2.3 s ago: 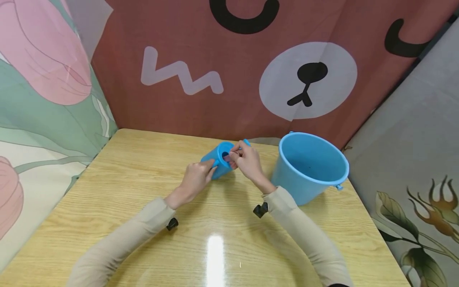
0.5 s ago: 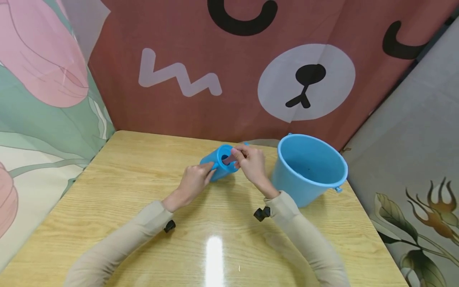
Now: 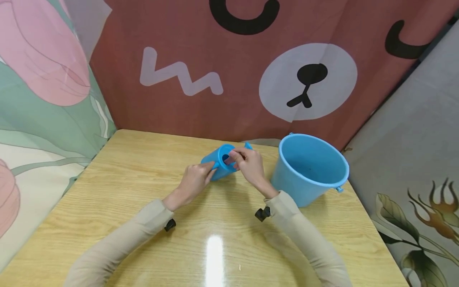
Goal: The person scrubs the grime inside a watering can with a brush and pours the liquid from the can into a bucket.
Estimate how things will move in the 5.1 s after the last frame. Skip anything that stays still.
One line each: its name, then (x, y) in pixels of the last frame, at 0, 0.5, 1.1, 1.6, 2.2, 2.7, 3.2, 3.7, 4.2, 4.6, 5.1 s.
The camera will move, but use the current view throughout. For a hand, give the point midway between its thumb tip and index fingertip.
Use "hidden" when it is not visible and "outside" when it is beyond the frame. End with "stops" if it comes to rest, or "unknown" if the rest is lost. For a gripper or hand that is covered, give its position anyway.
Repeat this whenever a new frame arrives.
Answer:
right hand: (232, 152) (231, 153) (235, 148) (234, 149) (235, 151) (232, 157) (238, 152) (233, 159) (236, 160) (237, 164) (240, 164)

